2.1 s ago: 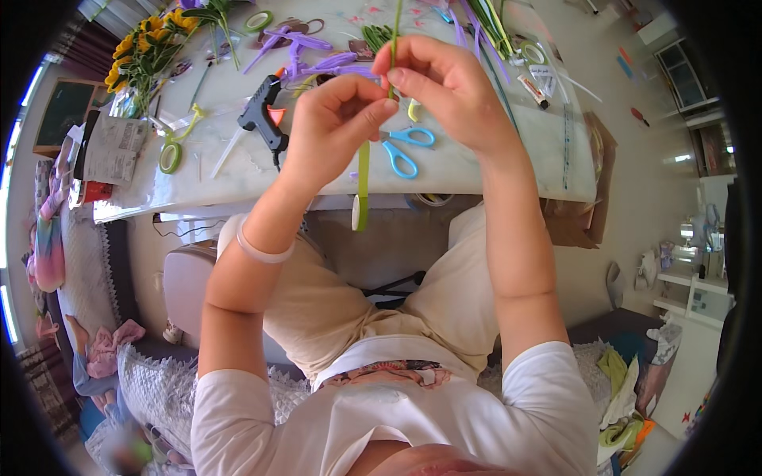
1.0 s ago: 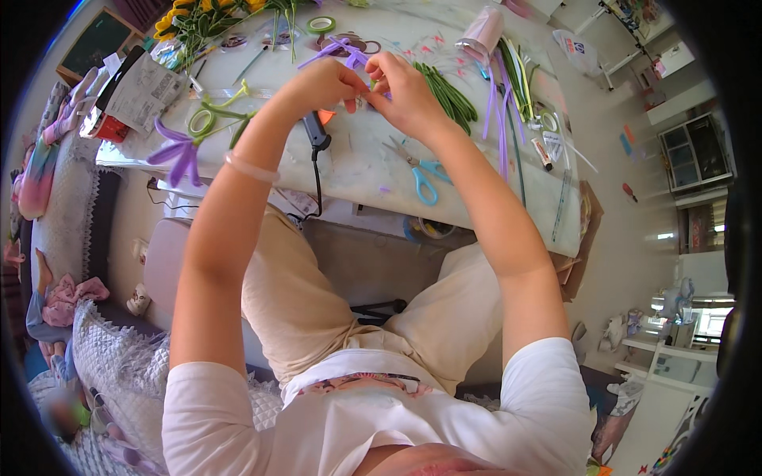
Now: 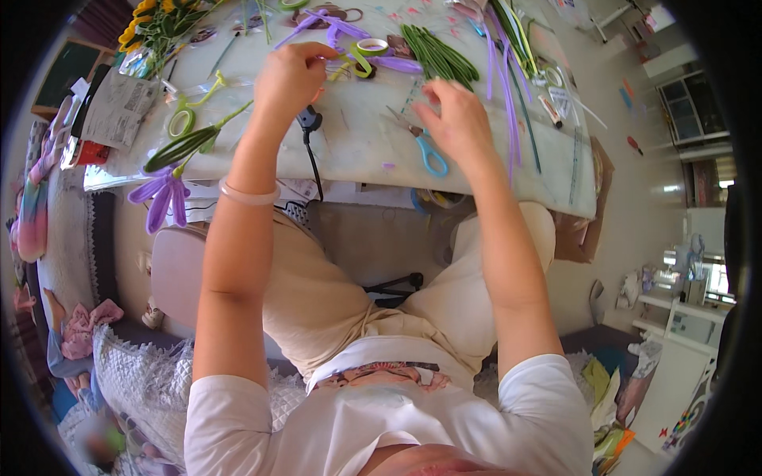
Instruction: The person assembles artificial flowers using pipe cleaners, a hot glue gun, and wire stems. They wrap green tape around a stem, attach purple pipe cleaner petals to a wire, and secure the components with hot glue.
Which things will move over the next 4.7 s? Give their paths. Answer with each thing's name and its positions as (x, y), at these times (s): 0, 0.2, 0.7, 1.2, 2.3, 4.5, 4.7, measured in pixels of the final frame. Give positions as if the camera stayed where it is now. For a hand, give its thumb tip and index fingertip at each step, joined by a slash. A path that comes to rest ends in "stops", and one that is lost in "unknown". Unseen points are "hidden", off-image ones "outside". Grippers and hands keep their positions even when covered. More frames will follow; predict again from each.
purple pipe cleaner flower with green stem and leaves: (218, 127) (214, 128) (209, 135) (204, 139) (192, 145) (208, 173) (190, 184)
blue-handled scissors: (420, 138) (419, 134) (428, 141) (323, 110) (365, 80) (408, 122) (408, 122)
black hot glue gun: (308, 119) (308, 119) (308, 119) (308, 119) (308, 119) (393, 173) (411, 149)
left hand: (318, 63)/(329, 54) (315, 57)/(327, 48) (307, 53)/(318, 45) (290, 40)/(302, 28) (275, 44)/(288, 33) (315, 151)/(323, 148) (288, 125)/(297, 120)
right hand: (418, 110)/(428, 104) (431, 162)/(447, 155) (438, 157)/(449, 147) (331, 134)/(301, 136) (350, 104)/(358, 98) (398, 190)/(387, 195) (448, 172)/(410, 157)

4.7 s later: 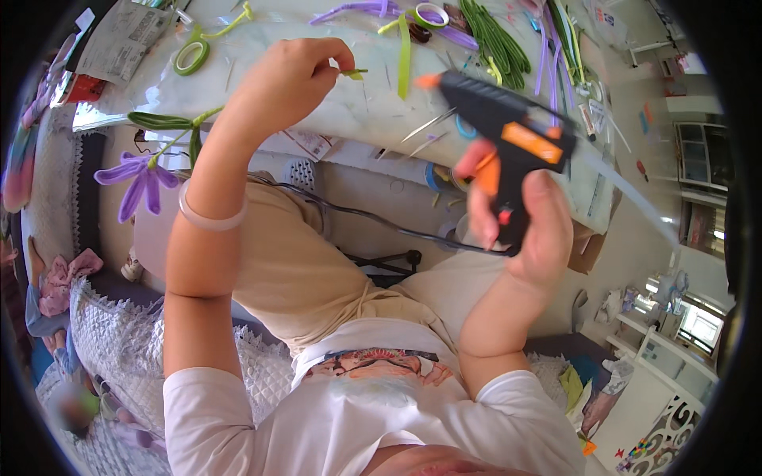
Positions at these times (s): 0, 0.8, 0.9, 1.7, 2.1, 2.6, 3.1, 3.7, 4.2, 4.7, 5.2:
purple pipe cleaner flower with green stem and leaves: (195, 123) (201, 119) (200, 118) (199, 113) (224, 113) (223, 115) (224, 112) (223, 113) (200, 114) (101, 197) (199, 67)
black hot glue gun: (506, 133) (456, 59) (456, 59) (448, 71) (543, 136) (429, 160) (425, 155) (426, 156) (440, 159) (355, 44) (397, 91)
left hand: (329, 70)/(340, 66) (353, 68)/(370, 60) (353, 68)/(371, 60) (341, 65)/(357, 60) (356, 104)/(375, 105) (357, 116)/(371, 118) (356, 116)/(374, 116) (357, 118)/(372, 117) (336, 99)/(353, 96) (201, 26)/(226, 1) (398, 1)/outside
right hand: (531, 168)/(484, 138) (388, 79)/(391, 79) (390, 78)/(393, 80) (434, 106)/(469, 88) (510, 160)/(528, 138) (435, 179)/(421, 185) (434, 172)/(421, 179) (435, 173)/(423, 181) (474, 183)/(441, 176) (347, 63)/(370, 43) (528, 97)/(528, 94)

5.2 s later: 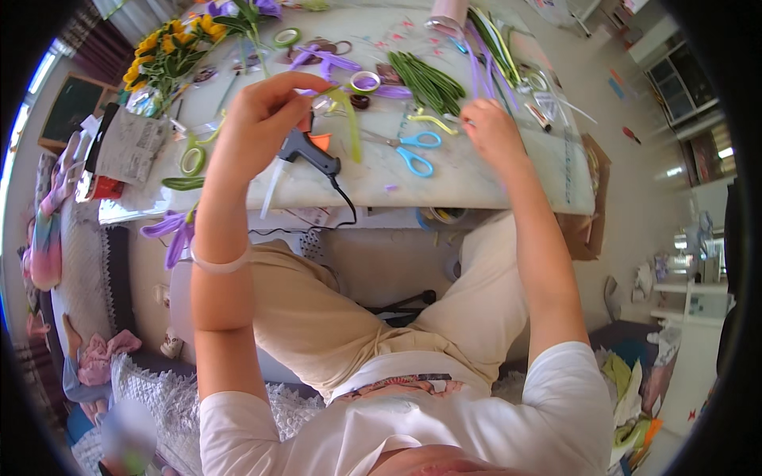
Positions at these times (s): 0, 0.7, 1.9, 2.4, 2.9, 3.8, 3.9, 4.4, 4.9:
purple pipe cleaner flower with green stem and leaves: (198, 186) (249, 173) (240, 155) (238, 151) (226, 148) (228, 134) (225, 125) (237, 105) (379, 102)
short clear glue stick: hidden (368, 106) (378, 102) (378, 103) (379, 105) (454, 110) hidden hidden hidden
left hand: (308, 102)/(325, 91) (341, 98)/(359, 84) (351, 97)/(353, 93) (353, 99)/(354, 95) (349, 100)/(353, 101) (365, 92)/(367, 91) (373, 101)/(374, 99) (382, 123)/(393, 117) (435, 227)/(441, 223)
right hand: (463, 120)/(462, 117) (365, 122)/(367, 130) (377, 116)/(374, 125) (376, 119)/(375, 128) (377, 124)/(380, 132) (458, 110)/(465, 113) (435, 105)/(440, 97) (448, 88)/(443, 90) (411, 134)/(399, 140)

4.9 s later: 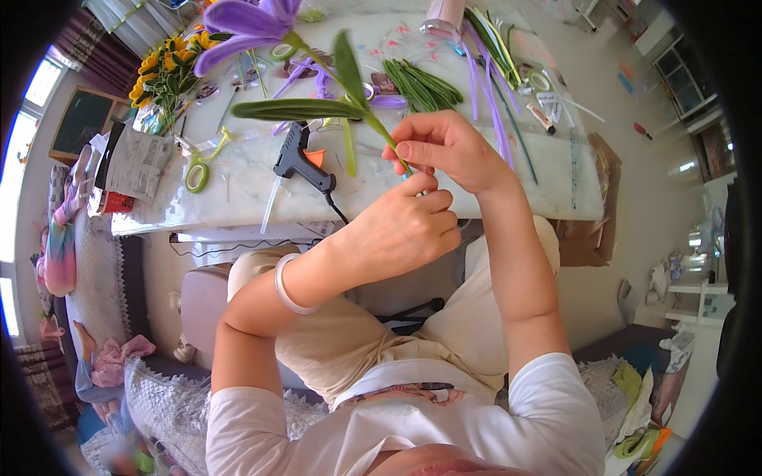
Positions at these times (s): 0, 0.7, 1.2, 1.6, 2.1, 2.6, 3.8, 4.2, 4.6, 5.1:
purple pipe cleaner flower with green stem and leaves: (368, 117) (366, 115) (364, 109) (390, 145) (400, 164) (389, 162) (305, 42) (236, 31) (239, 45) (239, 45)
left hand: (430, 241)/(435, 237) (364, 130)/(327, 66) (355, 115)/(324, 57) (390, 155)/(389, 139) (400, 178)/(391, 163) (386, 175)/(385, 162) (213, 122)/(203, 102) (236, 104)/(241, 104) (260, 102)/(264, 125) (391, 127)/(439, 113)
right hand: (400, 149)/(390, 154) (390, 157)/(378, 165) (386, 152)/(378, 155) (418, 99)/(411, 121) (477, 58)/(448, 78) (474, 65)/(466, 78) (317, 70)/(315, 80) (237, 55)/(239, 57) (258, 57)/(260, 60) (388, 184)/(367, 139)

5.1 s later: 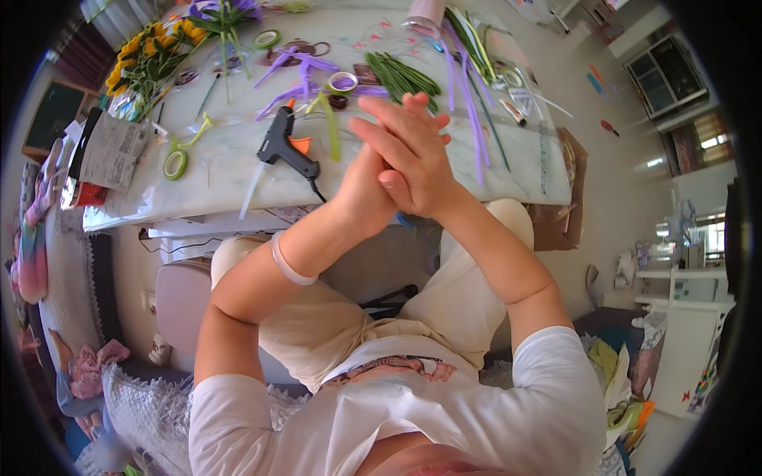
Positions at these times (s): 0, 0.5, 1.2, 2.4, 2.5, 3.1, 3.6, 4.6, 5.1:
green floral tape roll: (343, 82) (343, 82) (340, 84) (318, 140) stops
black hot glue gun: (283, 142) (283, 142) (256, 124) (261, 122) stops
purple pipe cleaner petal: hidden hidden hidden (335, 63) (334, 61) (359, 60) (365, 100) (368, 99) (374, 102)
left hand: (385, 112)/(427, 103) (348, 189)/(345, 166) (267, 162)/(270, 144) (319, 67)/(325, 58) (318, 65)/(323, 57) (346, 68)/(329, 27) (364, 102)/(365, 102) (349, 95)/(359, 96) (383, 111)/(378, 114)
right hand: (384, 163)/(363, 123) (468, 86)/(467, 88) (352, 74)/(355, 72) (352, 86)/(351, 80) (354, 76)/(355, 72) (406, 71)/(391, 70) (390, 116)/(385, 125) (391, 124)/(389, 116) (390, 128)/(396, 142)

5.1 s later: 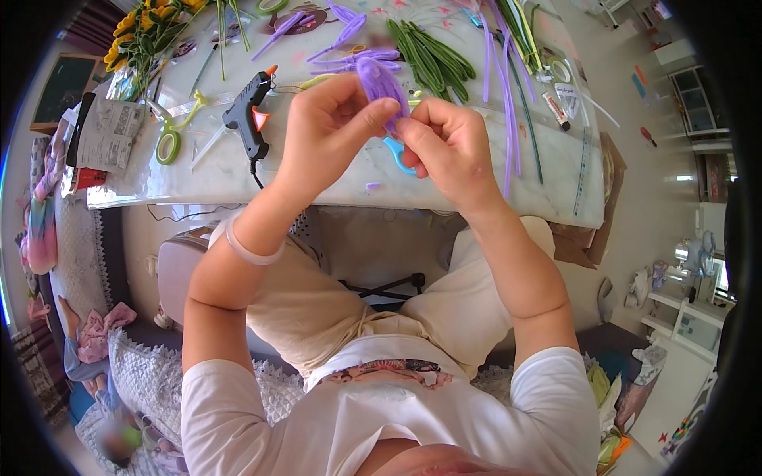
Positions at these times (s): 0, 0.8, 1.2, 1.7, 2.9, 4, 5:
purple pipe cleaner petal: (382, 90) (367, 106) (361, 100) (425, 52) (439, 62) (447, 77) (433, 59)
purple pipe cleaner petal: (376, 55) (376, 55) (376, 55) (381, 55) (406, 57) (391, 74) (400, 56)
left hand: (393, 103)/(387, 106) (335, 66)/(346, 92) (325, 63)/(334, 86) (357, 51)/(356, 47) (392, 77)/(394, 71) (377, 31)/(383, 54) (348, 65)/(351, 56)
right hand: (401, 126)/(408, 143) (391, 140)/(382, 131) (393, 143)/(385, 134) (436, 80)/(432, 72) (417, 97)/(411, 87) (411, 110)/(407, 102) (403, 86)/(409, 77)

